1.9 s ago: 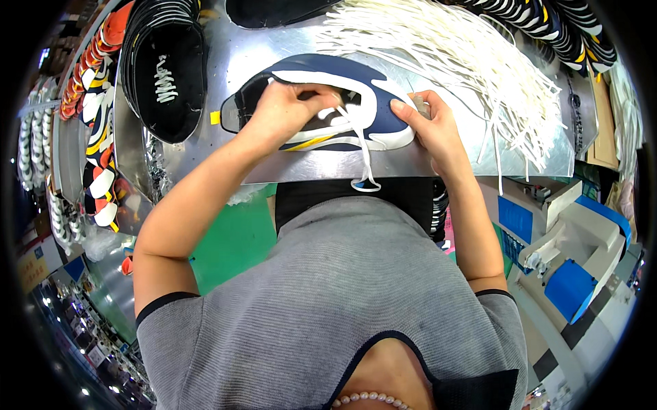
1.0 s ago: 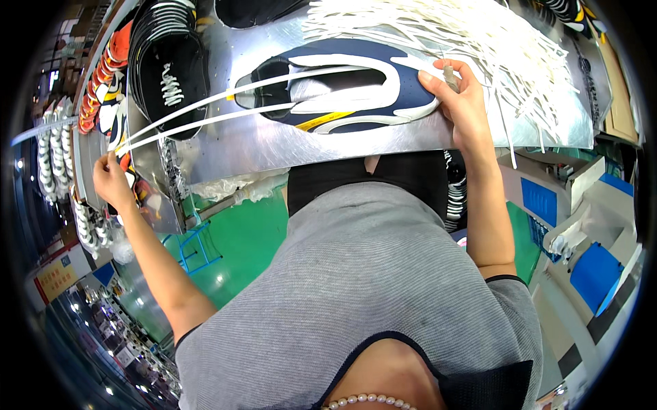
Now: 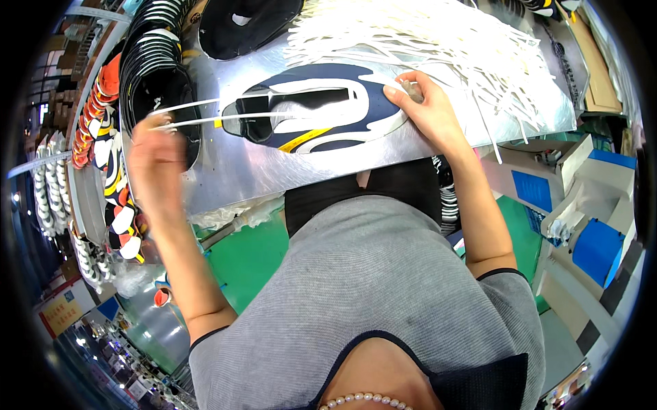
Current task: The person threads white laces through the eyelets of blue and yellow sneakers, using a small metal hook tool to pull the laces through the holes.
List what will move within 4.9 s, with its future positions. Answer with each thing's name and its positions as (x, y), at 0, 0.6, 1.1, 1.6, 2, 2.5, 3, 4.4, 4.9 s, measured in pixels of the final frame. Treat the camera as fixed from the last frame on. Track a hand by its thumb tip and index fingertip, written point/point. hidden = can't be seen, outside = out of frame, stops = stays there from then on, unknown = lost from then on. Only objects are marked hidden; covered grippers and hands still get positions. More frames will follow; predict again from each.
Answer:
navy, white and yellow sneaker upper: (318, 108) (309, 108) (309, 108) (309, 108) (309, 108) (303, 117) (301, 119) (311, 124) (319, 122)
white shoelace: (236, 110) (340, 119) (328, 132) (346, 129) (343, 122) (345, 135) (343, 130) (352, 119) (352, 121)
small metal hook tool: (412, 90) (381, 87) (356, 111) (544, 161) (369, 82) (344, 93) (363, 106) hidden hidden
left hand: (147, 146)/(149, 133) (293, 82)/(293, 78) (288, 113)/(288, 111) (289, 111)/(288, 106) (299, 112)/(293, 101) (315, 101)/(313, 103) (316, 106)/(310, 99) (128, 195)/(120, 172) (328, 137)/(309, 121)
right hand: (384, 92)/(399, 84) (352, 95)/(348, 81) (354, 118)/(345, 106) (496, 176)/(476, 152) (336, 93)/(333, 89) (329, 105)/(339, 81) (347, 104)/(352, 104) (351, 62)/(351, 64) (362, 141)/(365, 133)

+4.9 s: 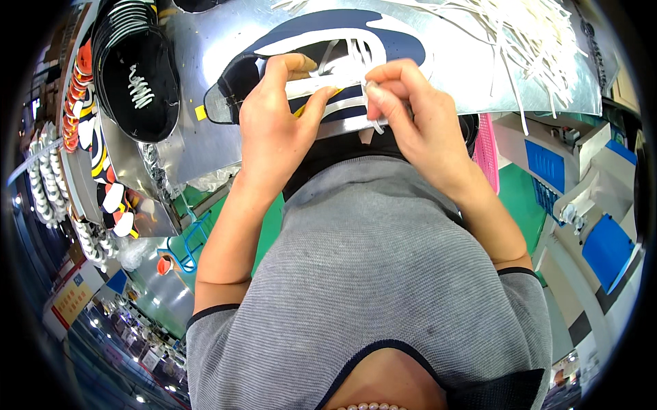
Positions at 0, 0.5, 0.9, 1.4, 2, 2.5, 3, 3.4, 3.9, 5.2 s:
navy, white and yellow sneaker upper: (318, 67) (320, 67) (318, 70) (325, 82) (310, 88) (312, 75) (327, 70) (345, 68) (335, 56) (340, 53)
white shoelace: (359, 67) (348, 54) (336, 100) (354, 75) (352, 95) (328, 84) (357, 71) (381, 67) (373, 53) (376, 44)
small metal hook tool: hidden hidden (320, 73) outside (385, 77) (398, 58) (409, 42) (418, 111) (419, 59) (416, 92)
left hand: (330, 85)/(305, 66) (343, 103)/(330, 89) (333, 108)/(320, 102) (335, 116)/(307, 78) (322, 84)/(295, 56) (316, 81)/(295, 46) (298, 78)/(294, 35) (360, 99)/(351, 81) (347, 81)/(345, 53) (368, 77)/(346, 65)
right hand: (372, 91)/(376, 82) (346, 92)/(361, 84) (334, 82)/(327, 69) outside (350, 70)/(361, 61) (336, 71)/(342, 59) (391, 39)/(401, 34) (390, 107)/(399, 102) (384, 69)/(380, 63) (397, 88)/(404, 82)

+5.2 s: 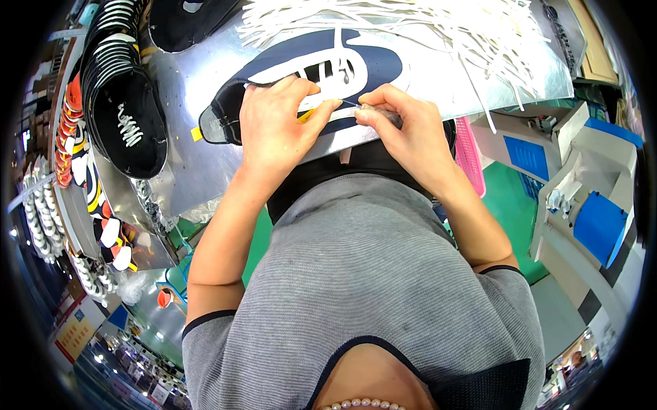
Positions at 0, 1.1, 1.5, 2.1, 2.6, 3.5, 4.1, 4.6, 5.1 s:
navy, white and yellow sneaker upper: (306, 84) (287, 104) (300, 94) (288, 101) (290, 98) (294, 98) (293, 105) (297, 106) (306, 88)
white shoelace: (337, 72) (317, 107) (319, 103) (322, 98) (323, 100) (318, 98) (315, 97) (310, 104) (316, 80)
small metal hook tool: (378, 112) (319, 88) (321, 73) (325, 53) (351, 78) (367, 52) (368, 49) (324, 96) (318, 174)
left hand: (333, 104)/(312, 95) (305, 124)/(309, 115) (313, 125)/(312, 114) (311, 85)/(274, 69) (307, 91)/(276, 69) (298, 101)/(268, 57) (296, 100)/(271, 56) (303, 99)/(282, 61) (297, 56)/(280, 46)
right hand: (360, 110)/(367, 103) (334, 101)/(329, 87) unknown

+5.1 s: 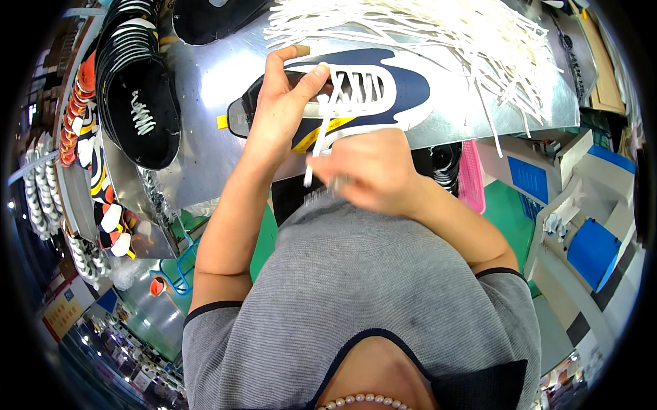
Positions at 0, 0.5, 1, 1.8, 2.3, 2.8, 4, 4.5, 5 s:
navy, white and yellow sneaker upper: (331, 99) (323, 107) (314, 111) (315, 111) (324, 120) (324, 122) (153, 139) (149, 123) (149, 123)
white shoelace: (344, 94) (347, 94) (334, 93) (343, 94) (352, 110) (348, 112) hidden (144, 123) (144, 123)
small metal hook tool: (337, 184) (371, 128) (365, 109) (391, 88) (373, 53) (360, 80) (342, 43) outside (305, 20)
navy, white and yellow sneaker upper: (218, 17) (218, 17) (218, 17) (218, 17) (218, 17) (218, 17) (218, 17) (218, 17) (232, 115)
left hand: (326, 68)/(308, 54) (320, 131)/(313, 114) (329, 123)/(313, 110) (324, 136)/(312, 108) (319, 135)/(325, 126) (318, 141)/(333, 137) (153, 97)/(150, 100) (195, 32)/(164, 29) (308, 104)/(304, 69)
right hand: (326, 179)/(314, 168) (344, 135)/(348, 135) (340, 117)/(349, 109) (387, 101)/(389, 96) (353, 56)/(356, 45) (342, 92)/(341, 85) (327, 48)/(324, 38) outside unknown

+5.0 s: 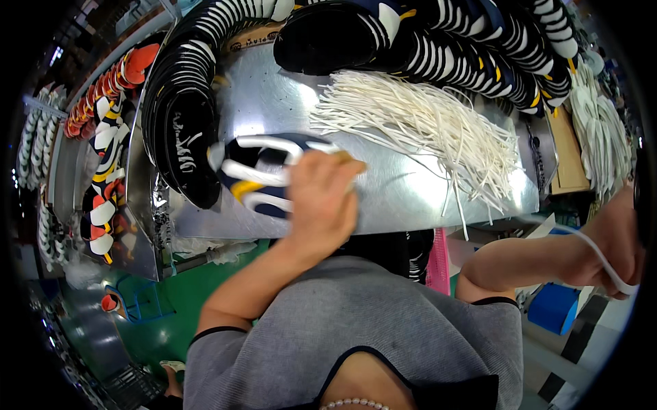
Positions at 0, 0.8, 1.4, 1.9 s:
small metal hook tool: (349, 121) (345, 164) (353, 185) (354, 192)
navy, white and yellow sneaker upper: (279, 174) (297, 187) (298, 184) (298, 192)
white shoelace: (593, 251) (333, 194) (346, 216) (340, 213)
left hand: (340, 183)/(348, 159) (309, 155)/(326, 171) (328, 177)/(334, 175) (332, 184)/(336, 182)

